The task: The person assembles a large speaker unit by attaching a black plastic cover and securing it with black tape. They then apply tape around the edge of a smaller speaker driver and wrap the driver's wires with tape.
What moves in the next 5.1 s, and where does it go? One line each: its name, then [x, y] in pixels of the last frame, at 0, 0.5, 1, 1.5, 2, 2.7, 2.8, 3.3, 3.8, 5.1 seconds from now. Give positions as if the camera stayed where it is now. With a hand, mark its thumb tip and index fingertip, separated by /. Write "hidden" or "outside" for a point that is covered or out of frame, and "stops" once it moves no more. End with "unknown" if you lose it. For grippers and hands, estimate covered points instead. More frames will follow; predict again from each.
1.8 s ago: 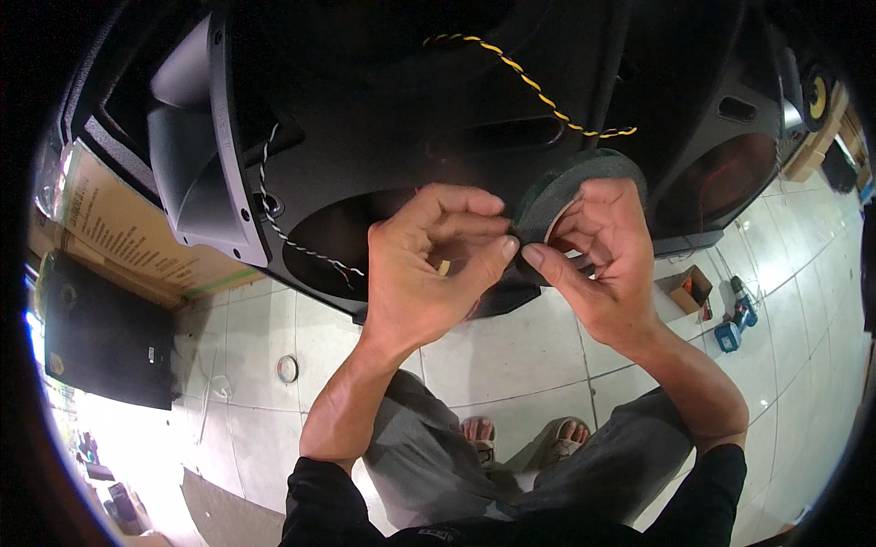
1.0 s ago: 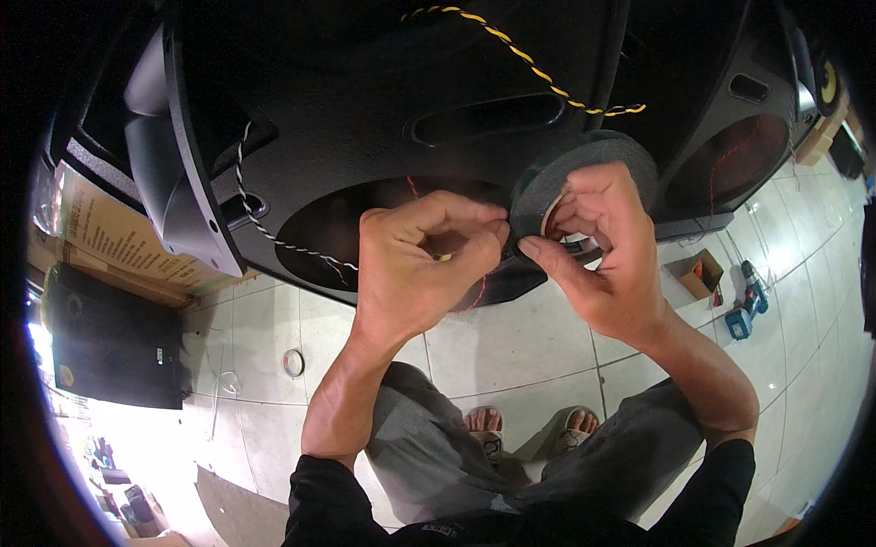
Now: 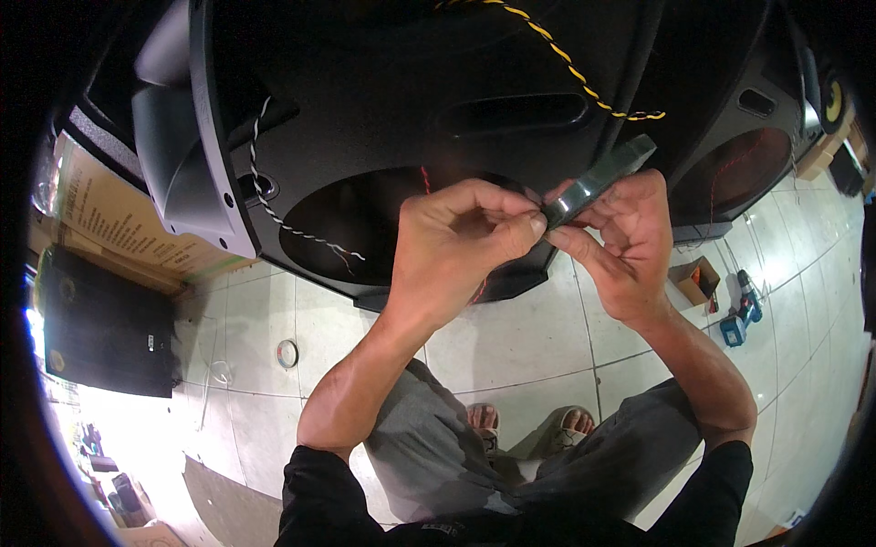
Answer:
black foam tape roll: [597, 183] [599, 181] [598, 196] [584, 194] hidden outside outside outside outside outside
left hand: [532, 227]/[532, 210] [538, 230]/[534, 209] [541, 234]/[550, 199] [559, 224]/[561, 208] outside unknown
right hand: [555, 239]/[597, 191] [557, 236]/[597, 190] [570, 241]/[601, 167] [560, 257]/[578, 152] outside unknown

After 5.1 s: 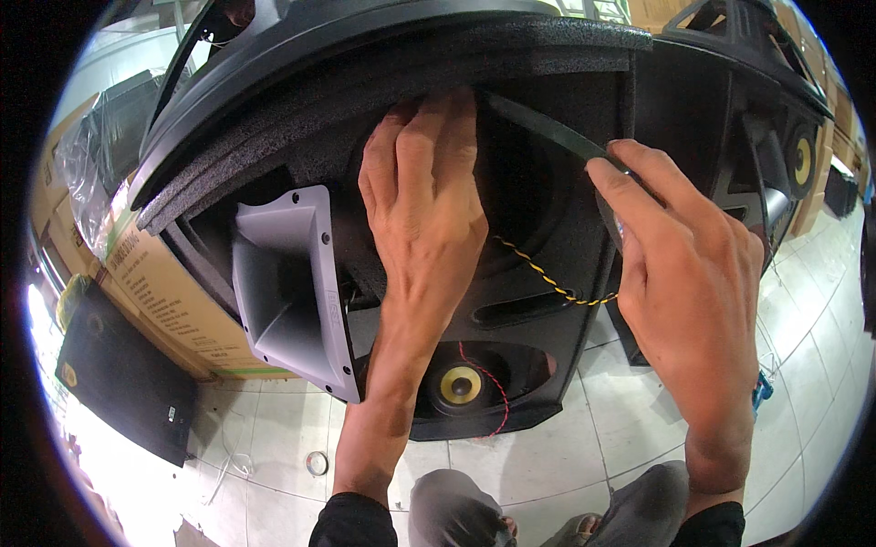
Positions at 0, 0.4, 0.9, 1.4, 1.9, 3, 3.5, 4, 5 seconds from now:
black foam tape roll: [619, 216] [619, 242] [620, 262] [622, 270] [626, 288] [628, 283] [613, 290] [601, 294] [582, 301]
left hand: [447, 160]/[469, 101] [450, 159]/[478, 99] [454, 156]/[487, 97] [476, 159]/[501, 107] [471, 147]/[505, 103] [475, 149]/[519, 108] [483, 161]/[532, 118] [501, 164]/[543, 127] [493, 175]/[517, 112]
right hand: [630, 215]/[606, 180] [618, 197]/[600, 159] [609, 198]/[590, 154] [610, 204]/[590, 152] [612, 233]/[585, 171] [611, 224]/[583, 153] [597, 234]/[574, 165] [584, 237]/[567, 160] [571, 246]/[566, 170]

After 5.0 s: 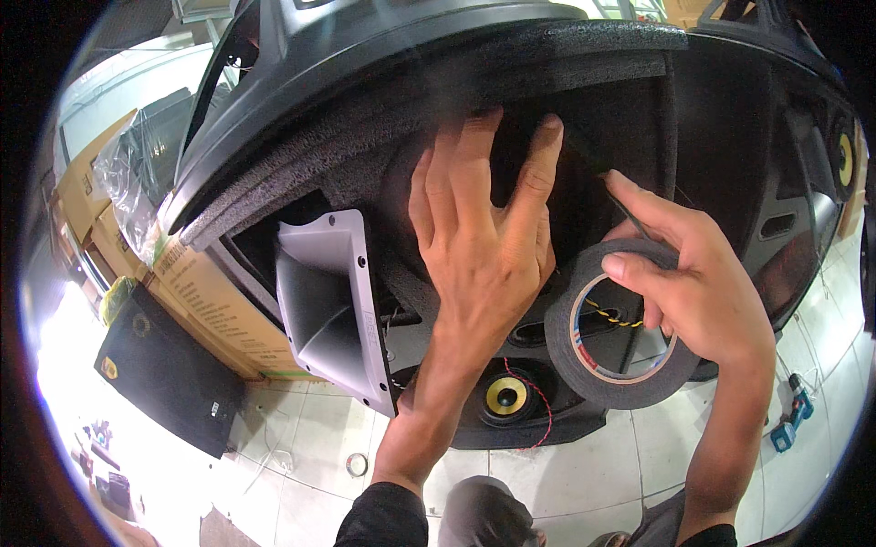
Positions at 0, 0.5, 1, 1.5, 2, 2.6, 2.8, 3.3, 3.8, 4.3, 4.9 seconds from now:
black foam tape roll: [621, 324] [609, 323] [603, 334] [607, 369] [592, 380] [583, 386] [583, 388] [575, 391] [569, 391] [552, 390] [542, 389]
left hand: [531, 192]/[550, 126] [568, 164]/[545, 137] [588, 150]/[552, 159] [581, 155]/[551, 168] [587, 167]/[548, 166] [592, 178]/[549, 169] [592, 178]/[547, 165] [591, 189]/[548, 182] [589, 202]/[552, 201] [586, 212]/[553, 205] [592, 226]/[554, 209]
right hand: [611, 267]/[607, 184] [599, 269]/[599, 176] [612, 299]/[616, 226] [615, 348]/[617, 297] [593, 343]/[597, 274] [590, 350]/[591, 291] [584, 353]/[590, 286] [577, 352]/[588, 280] [570, 355]/[581, 277] [555, 351]/[571, 275] [550, 349]/[569, 269]

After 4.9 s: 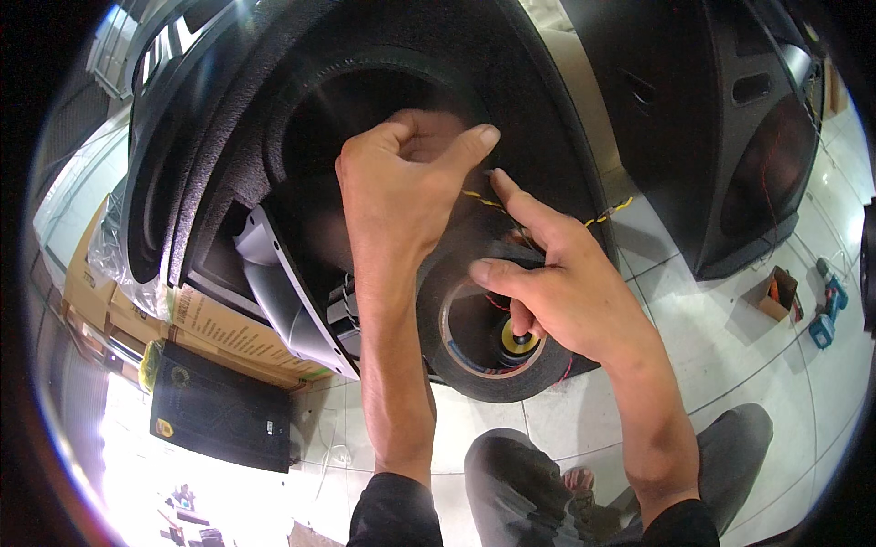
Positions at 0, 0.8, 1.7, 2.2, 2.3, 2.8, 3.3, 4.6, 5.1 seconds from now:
black foam tape roll: [493, 323] [487, 323] [506, 332] [550, 338] [544, 340] [489, 317] [510, 347] [479, 358] [473, 341]
yellow and black twisted wire: [497, 206] [497, 206] [497, 206] [497, 206] [478, 297] [444, 276] [413, 256] stops
left hand: [493, 133]/[455, 131] [493, 150]/[457, 132] [496, 159]/[463, 135] [473, 204]/[462, 192] [462, 223]/[457, 217] [489, 145]/[463, 139] [503, 157]/[462, 146] [484, 192]/[458, 151] [477, 190]/[459, 156]
right hand: [480, 278]/[496, 187] [473, 282]/[486, 188] [493, 292]/[510, 210] [539, 287]/[542, 235] [531, 291]/[530, 243] [483, 268]/[480, 239] [483, 297]/[480, 250] [453, 329]/[456, 323] [470, 324]/[500, 251]

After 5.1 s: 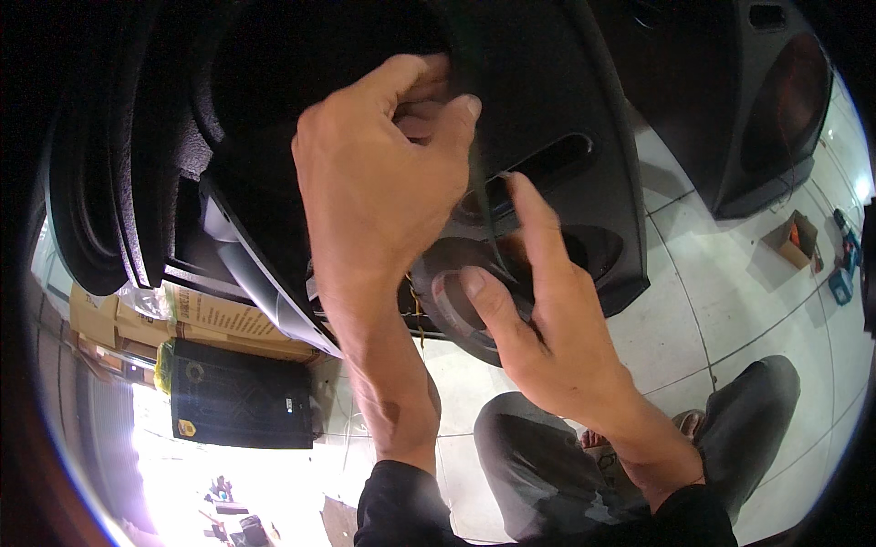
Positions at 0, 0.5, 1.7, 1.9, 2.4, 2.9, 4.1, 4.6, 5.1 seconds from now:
black foam tape roll: [476, 301] [457, 296] [443, 304] [465, 305] [453, 293] [450, 287] [425, 291] [433, 282] [427, 291]
left hand: [462, 111]/[436, 75] [486, 257]/[448, 240] [428, 234]/[415, 233] [420, 229]/[420, 227] [393, 228]/[396, 233] [378, 222]/[383, 229] [357, 222]/[353, 210] [342, 208]/[344, 208] [358, 216]/[358, 204]
right hand: [469, 280]/[500, 185] [492, 334]/[488, 240] [457, 87]/[455, 70] [464, 80]/[455, 61] [453, 96]/[463, 73] [462, 105]/[485, 85] [441, 135]/[456, 117] [429, 153]/[446, 126] [432, 152]/[440, 122]

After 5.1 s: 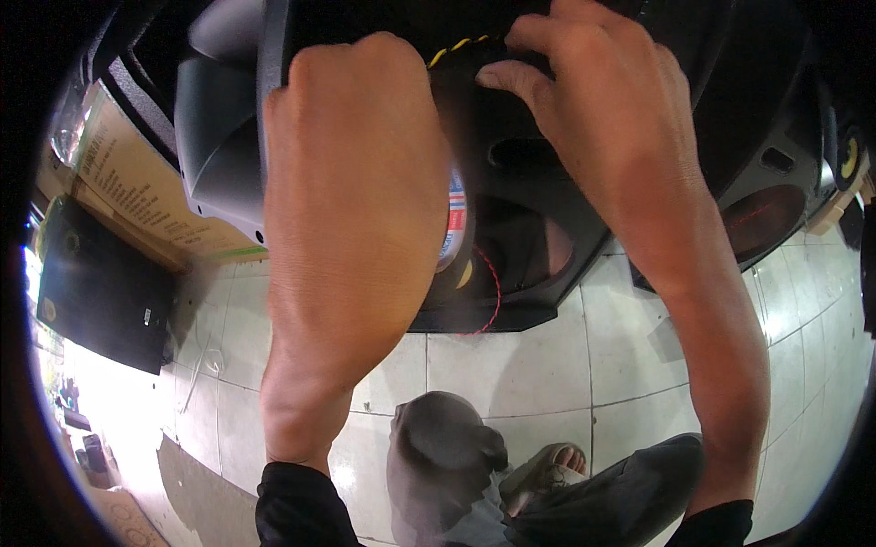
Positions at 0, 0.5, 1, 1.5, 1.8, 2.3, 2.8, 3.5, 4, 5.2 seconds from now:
black foam tape roll: [431, 212] [435, 210] [434, 213] [445, 218] [440, 216] [419, 225] [332, 92] [310, 329] [212, 248] hidden
yellow and black twisted wire: [438, 56] [438, 56] [438, 56] [443, 139] [433, 119] [573, 141] [568, 188] stops
left hand: [411, 87]/[407, 79] [406, 104]/[399, 96] [455, 228]/[408, 154] [458, 237]/[437, 166] [455, 207]/[434, 164] [437, 228]/[415, 174] [374, 83]/[329, 83] [308, 243]/[333, 222] [242, 259]/[234, 241] [271, 41]/[257, 31]
right hand: [521, 81]/[537, 64] [486, 75]/[505, 50] [479, 70]/[454, 46] [506, 86]/[470, 72] [504, 61]/[486, 29] [583, 120]/[563, 122] [504, 85]/[496, 49] [500, 79]/[499, 68] [503, 83]/[504, 67] [484, 72]/[493, 50]

